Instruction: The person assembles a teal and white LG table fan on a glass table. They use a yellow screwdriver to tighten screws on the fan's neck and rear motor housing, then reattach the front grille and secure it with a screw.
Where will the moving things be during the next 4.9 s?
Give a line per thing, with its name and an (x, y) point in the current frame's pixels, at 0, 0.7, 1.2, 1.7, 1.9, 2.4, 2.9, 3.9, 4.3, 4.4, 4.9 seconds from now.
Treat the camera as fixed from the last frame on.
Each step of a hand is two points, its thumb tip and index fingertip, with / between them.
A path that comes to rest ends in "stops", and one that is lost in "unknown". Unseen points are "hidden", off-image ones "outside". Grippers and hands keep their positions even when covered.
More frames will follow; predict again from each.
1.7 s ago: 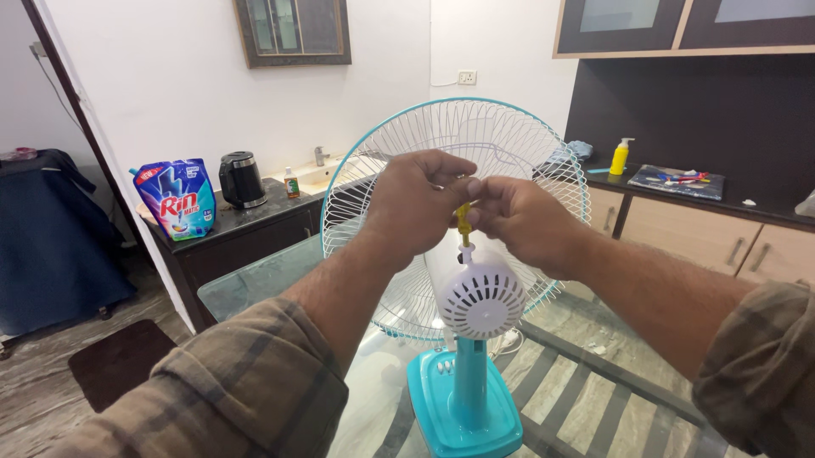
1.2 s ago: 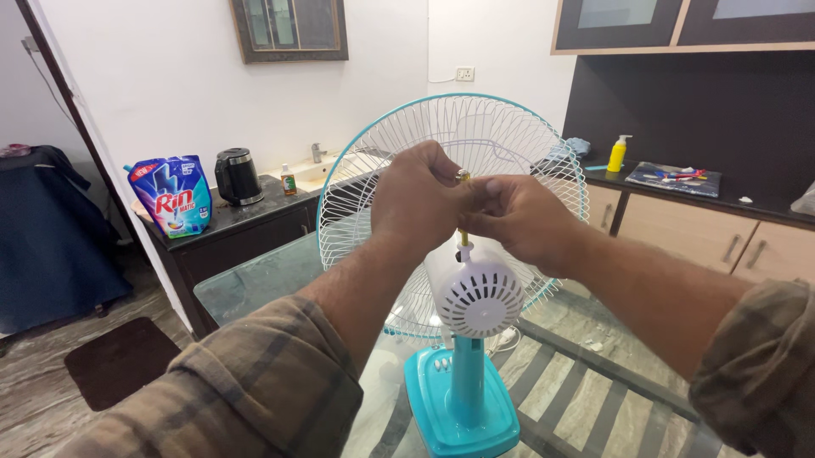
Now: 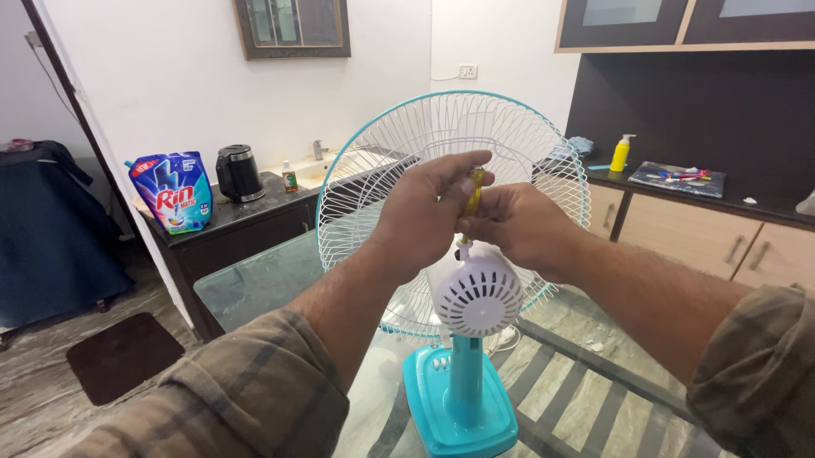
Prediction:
yellow screwdriver: (472, 206) (469, 205) (463, 206) (464, 203) (465, 203) (472, 205) (478, 204) (485, 207) (535, 161) (561, 178) (582, 244)
left hand: (470, 179)/(484, 157) (467, 167)/(469, 143) (478, 186)/(457, 175) (469, 216)/(471, 206) (469, 215)/(470, 206) (479, 222)/(479, 222) (485, 222)/(485, 226) (507, 240)/(470, 235) (500, 254)/(488, 240) (498, 260)/(494, 244) (511, 251)/(487, 247)
right hand: (462, 226)/(454, 226) (471, 215)/(468, 206) (471, 157)/(462, 152) (454, 178)/(450, 157) (457, 176)/(466, 170) (460, 180)/(464, 174) (467, 186)/(464, 169) (481, 206)/(474, 192) (549, 149)/(541, 149) (578, 163)/(574, 168) (561, 243)/(554, 237)

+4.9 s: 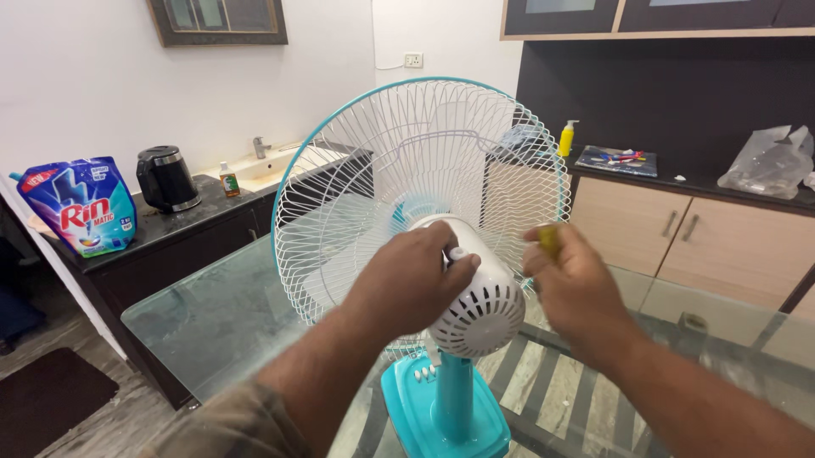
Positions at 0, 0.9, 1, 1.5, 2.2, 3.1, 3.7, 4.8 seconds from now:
yellow screwdriver: (548, 244) (518, 276) (525, 282) (536, 329) (555, 323) (518, 277) (552, 287) (450, 199)
left hand: (477, 260)/(450, 256) (447, 227)/(417, 250) (441, 229)/(425, 269) (458, 242)/(469, 281) (406, 244)/(408, 263) (401, 198)/(454, 251) (422, 242)/(432, 248) (443, 187)/(455, 164)
right hand: (527, 246)/(518, 239) (462, 320)/(495, 262) (467, 297)/(493, 271) (491, 247)/(493, 308) (525, 248)/(524, 280) (451, 310)/(492, 257) (546, 266)/(531, 267) (448, 212)/(430, 223)

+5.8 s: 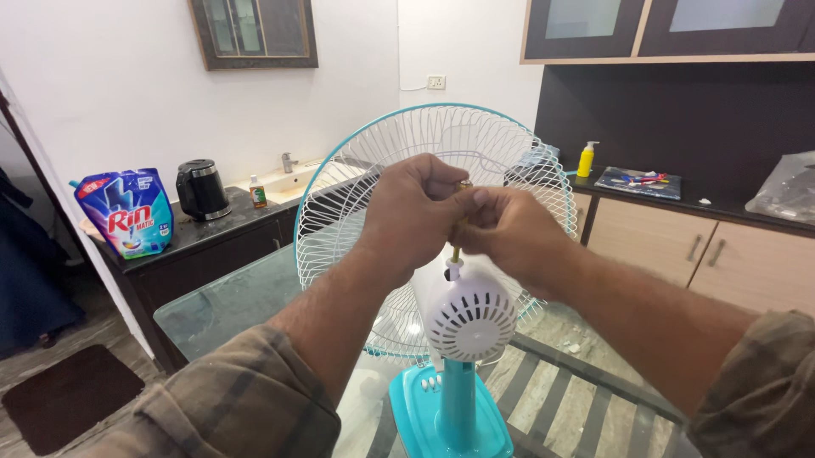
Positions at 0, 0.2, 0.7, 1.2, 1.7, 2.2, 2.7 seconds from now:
left hand: (478, 193)/(464, 184) (479, 191)/(455, 187) (468, 185)/(476, 177) (472, 185)/(464, 175) (476, 184)/(453, 175) (459, 188)/(470, 175) (470, 190)/(452, 174)

